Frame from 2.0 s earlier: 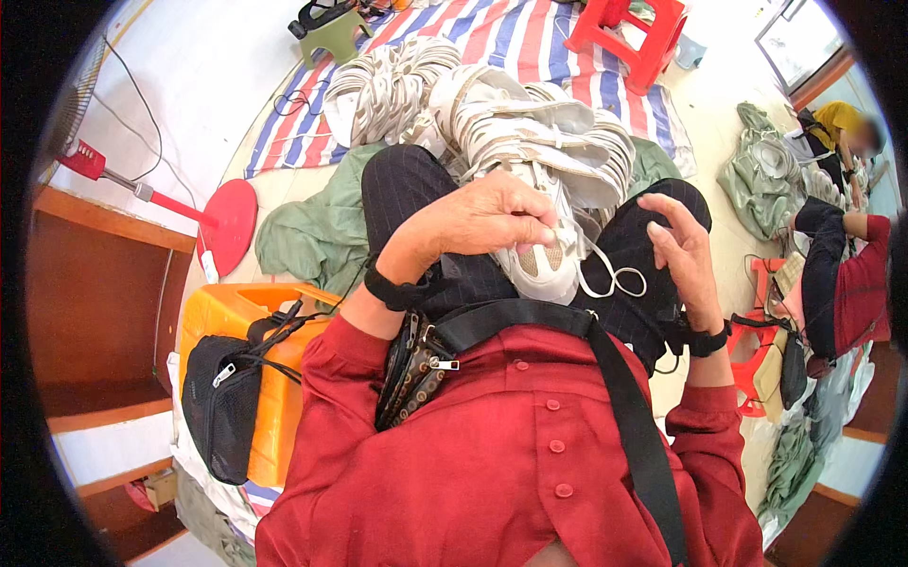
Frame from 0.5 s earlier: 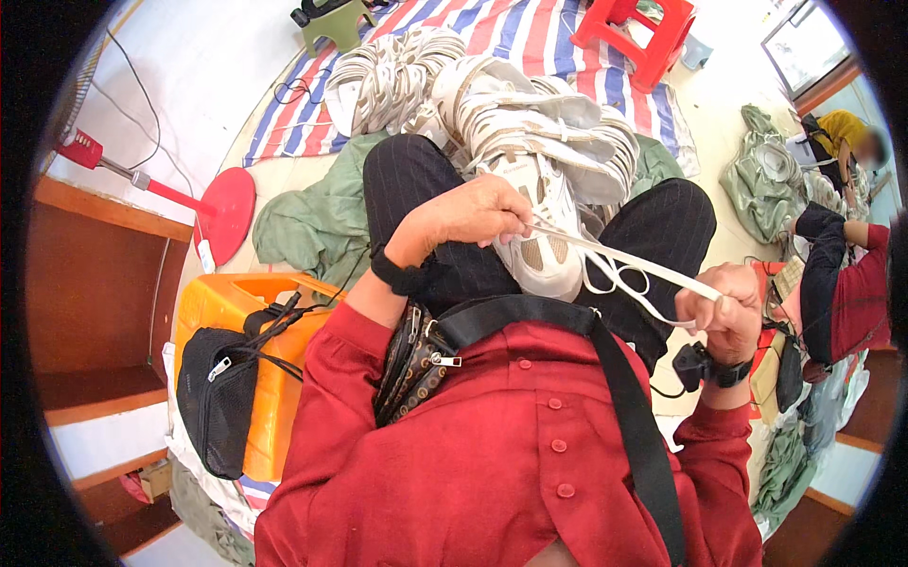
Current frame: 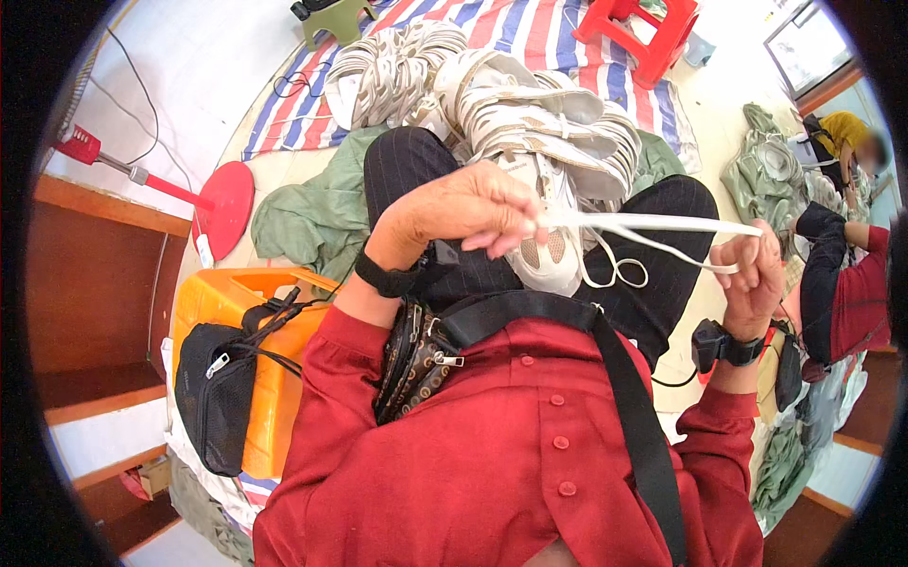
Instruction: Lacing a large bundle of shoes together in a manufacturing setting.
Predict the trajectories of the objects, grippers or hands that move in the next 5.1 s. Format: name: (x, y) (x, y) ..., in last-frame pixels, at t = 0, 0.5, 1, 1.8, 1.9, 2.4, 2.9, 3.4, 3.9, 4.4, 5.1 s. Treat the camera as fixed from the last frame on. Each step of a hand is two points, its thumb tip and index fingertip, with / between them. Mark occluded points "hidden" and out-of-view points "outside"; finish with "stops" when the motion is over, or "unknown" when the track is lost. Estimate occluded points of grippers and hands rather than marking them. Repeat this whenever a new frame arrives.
white shoelace: (631, 223) (561, 225) (544, 224) (564, 192) (572, 188) (602, 200) (614, 209) (610, 204) (543, 202) (522, 203) (525, 204)
left hand: (533, 229)/(536, 244) (507, 198)/(515, 191) (506, 206)/(512, 201) (501, 204)/(504, 199) (503, 207)/(508, 205) (502, 193)/(509, 189) (545, 186)/(546, 180) (543, 178)/(539, 176) (346, 125)/(349, 120) (322, 147)/(300, 139) (465, 187)/(476, 170)
right hand: (770, 236)/(754, 258) (743, 140)/(742, 126) (566, 232)/(571, 229) (617, 159)/(610, 153) (637, 150)/(630, 145) (724, 179)/(720, 166) (771, 203)/(765, 187) (760, 193)/(753, 179) (739, 164)/(733, 155) (660, 165)/(650, 157) (570, 214)/(570, 203)

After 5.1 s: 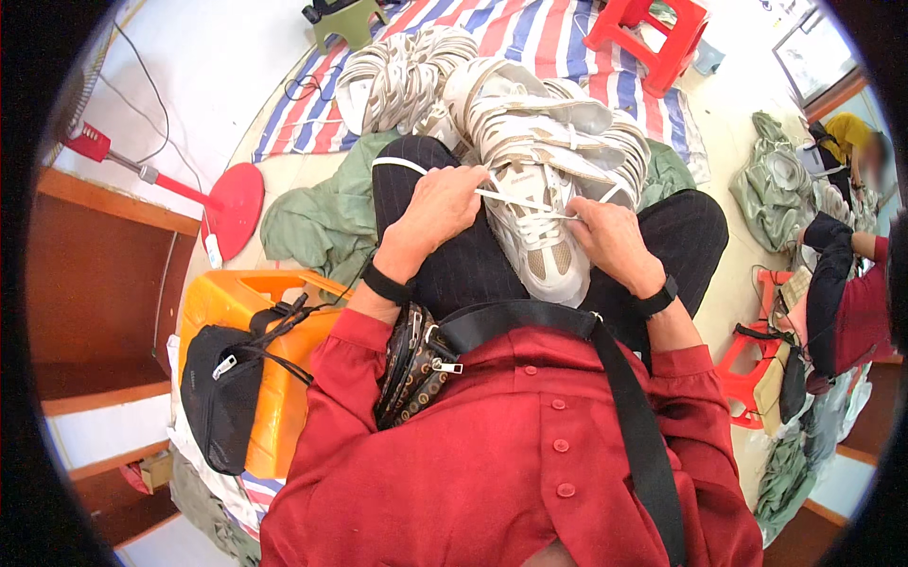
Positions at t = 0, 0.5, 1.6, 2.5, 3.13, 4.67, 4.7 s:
white shoelace: (532, 213) (538, 213) (510, 202) (509, 203) (520, 198) stops
left hand: (473, 195)/(483, 178) (497, 173)/(500, 165) (457, 212)/(463, 191) (467, 206)/(473, 193) stops
right hand: (577, 224)/(577, 212) (588, 226)/(590, 223) (684, 290)/(686, 279) (603, 350)/(610, 345) (628, 406)/(625, 397) (623, 354)/(625, 345) (621, 354)/(622, 345)

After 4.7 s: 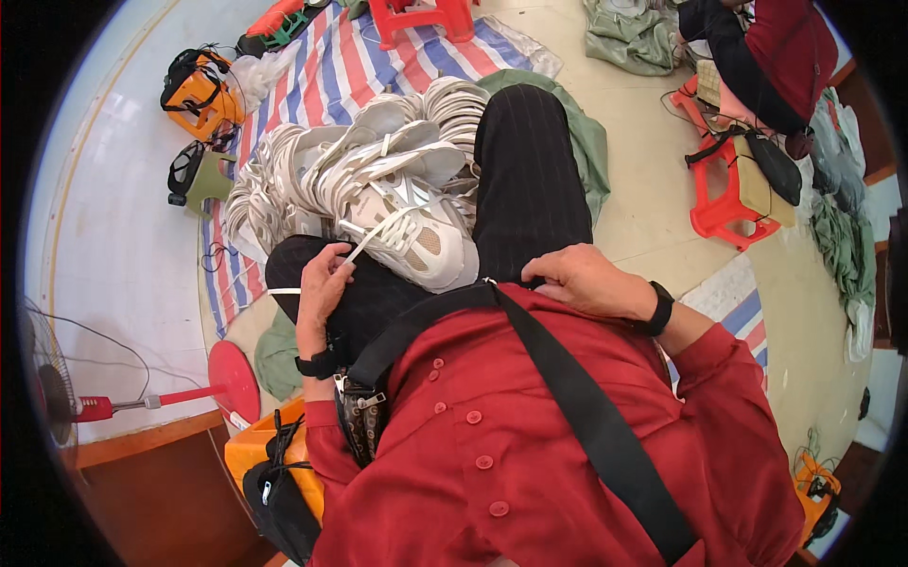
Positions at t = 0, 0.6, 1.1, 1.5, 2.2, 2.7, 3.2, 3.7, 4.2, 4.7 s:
white shoelace: (386, 225) (388, 222) (367, 241) stops
white tissue: hidden (530, 268) (460, 256) (397, 275) (391, 260) (387, 447) hidden hidden hidden hidden
left hand: (348, 266)/(348, 250) (351, 262)/(351, 247) (329, 252)/(321, 205) (385, 283)/(387, 262) (378, 257)/(380, 246) (359, 390)/(354, 378) outside outside outside outside
right hand: (541, 283)/(537, 275) (542, 272)/(547, 271) (501, 253)/(501, 253) (428, 242)/(426, 238) (419, 274)/(389, 223) (383, 331)/(373, 341) unknown

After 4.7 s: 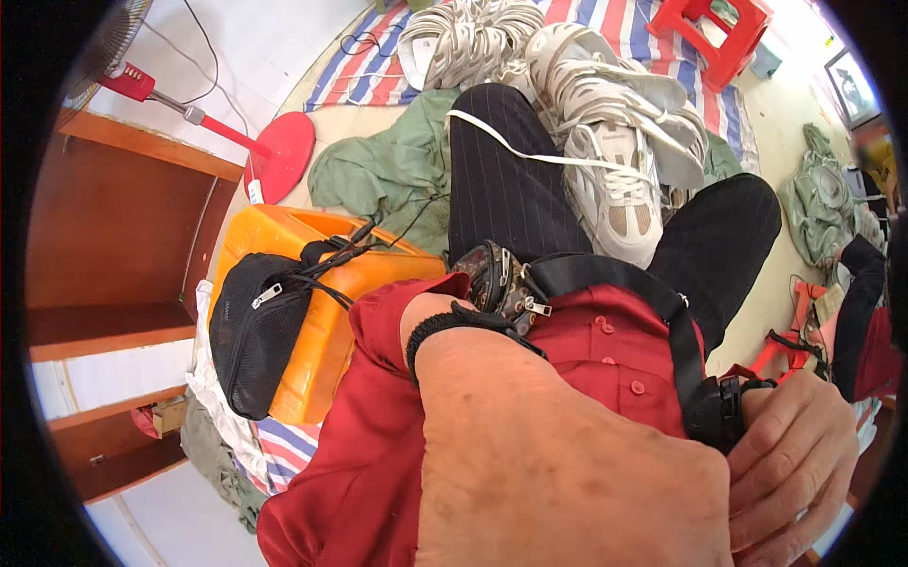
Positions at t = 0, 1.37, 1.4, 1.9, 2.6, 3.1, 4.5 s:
white tissue: hidden hidden hidden (704, 497) (723, 288) hidden hidden
right hand: (769, 556)/outside (703, 488)/(699, 460) (699, 484)/(696, 459) (738, 390)/(717, 288) (741, 280)/(728, 254) unknown

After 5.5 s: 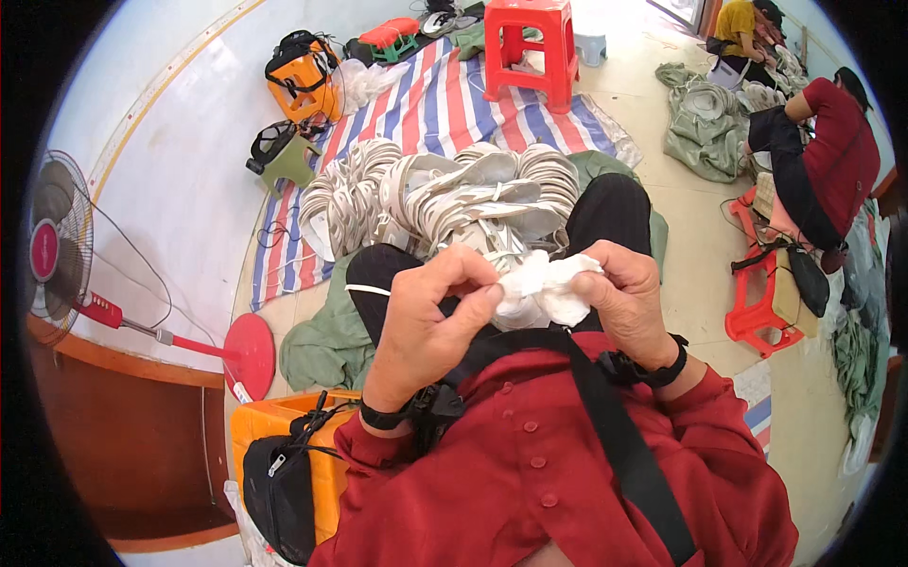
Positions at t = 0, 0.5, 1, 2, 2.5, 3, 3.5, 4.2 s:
white tissue: (542, 288) (572, 286) (598, 324) (614, 307) (611, 336) (613, 338) hidden hidden
left hand: (492, 293)/(488, 285) (507, 286)/(507, 282) (510, 269)/(517, 269) (578, 344)/(571, 342) (593, 358)/(586, 351) (590, 327)/(589, 320) (591, 332)/(589, 326) (523, 254)/(524, 247)
right hand: (573, 279)/(564, 278) (624, 276)/(616, 280) (632, 328)/(632, 327) (640, 310)/(636, 312) (628, 346)/(628, 353) (631, 353)/(619, 353) (619, 346)/(608, 347) (648, 276)/(640, 275)

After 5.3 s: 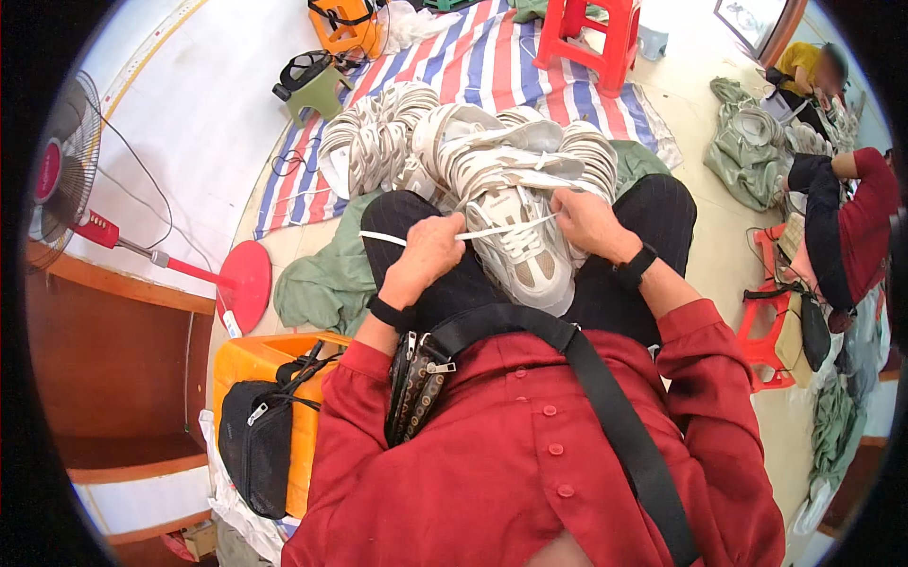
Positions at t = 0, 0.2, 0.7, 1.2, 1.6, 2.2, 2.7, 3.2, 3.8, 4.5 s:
white shoelace: (514, 231) (514, 229) (525, 228) (520, 227) (521, 227) (541, 226) (540, 227) (540, 258) (527, 292) (522, 296)
left hand: (459, 241)/(457, 232) (445, 231)/(444, 225) (362, 225)/(359, 229) (348, 257)/(348, 258) (396, 172)/(406, 128) (437, 190)/(441, 157) (447, 220)/(442, 228) (471, 206)/(465, 213) (481, 214)/(494, 228) (501, 251)/(507, 254)
right hand: (563, 214)/(562, 213) (583, 214)/(582, 210) (729, 195)/(721, 186) (737, 245)/(737, 229) (518, 176)/(497, 173) (508, 194)/(504, 206) (561, 275)/(546, 266) (546, 229)/(530, 213) (505, 250)/(511, 262) (512, 254)/(517, 263)

